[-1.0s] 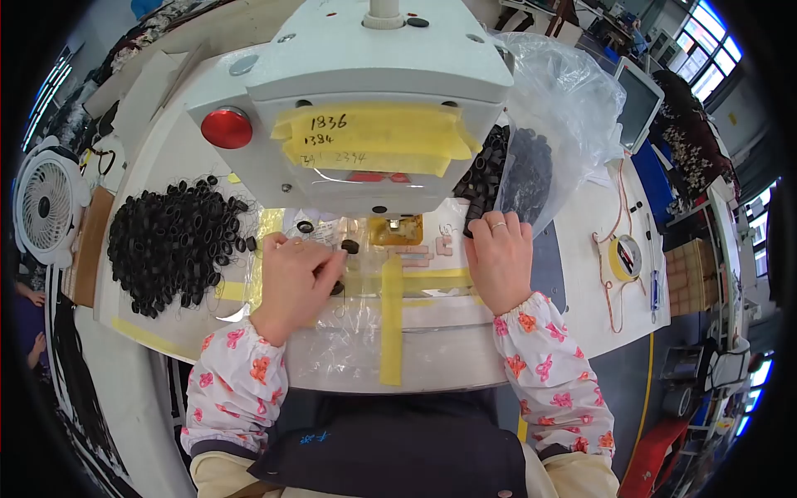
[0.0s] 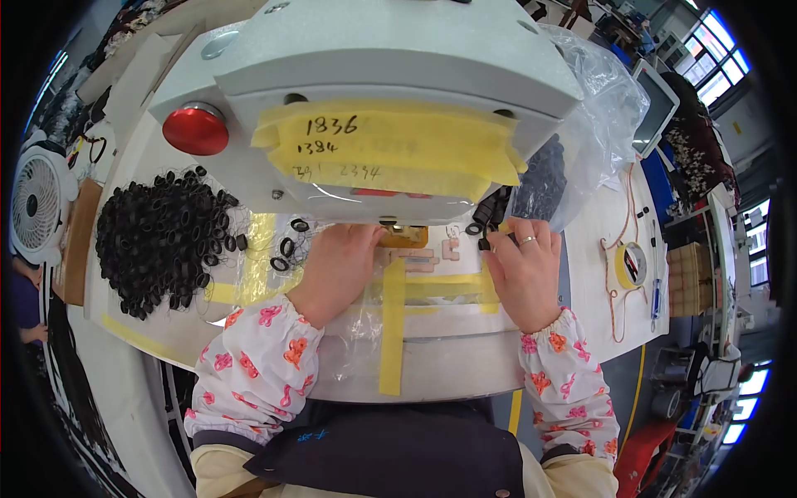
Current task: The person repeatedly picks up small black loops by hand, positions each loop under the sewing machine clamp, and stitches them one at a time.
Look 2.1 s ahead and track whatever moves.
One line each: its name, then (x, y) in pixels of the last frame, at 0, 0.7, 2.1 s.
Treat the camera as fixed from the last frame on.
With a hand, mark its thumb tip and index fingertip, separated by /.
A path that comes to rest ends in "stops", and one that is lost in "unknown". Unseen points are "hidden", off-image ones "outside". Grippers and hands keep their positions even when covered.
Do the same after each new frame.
small black loop: (484, 244) (457, 248) hidden
left hand: (379, 235)/(374, 233) (386, 239)/(378, 241) (399, 262)/(389, 250)
right hand: (493, 256)/(494, 238) (468, 261)/(466, 248) (405, 268)/(407, 254)

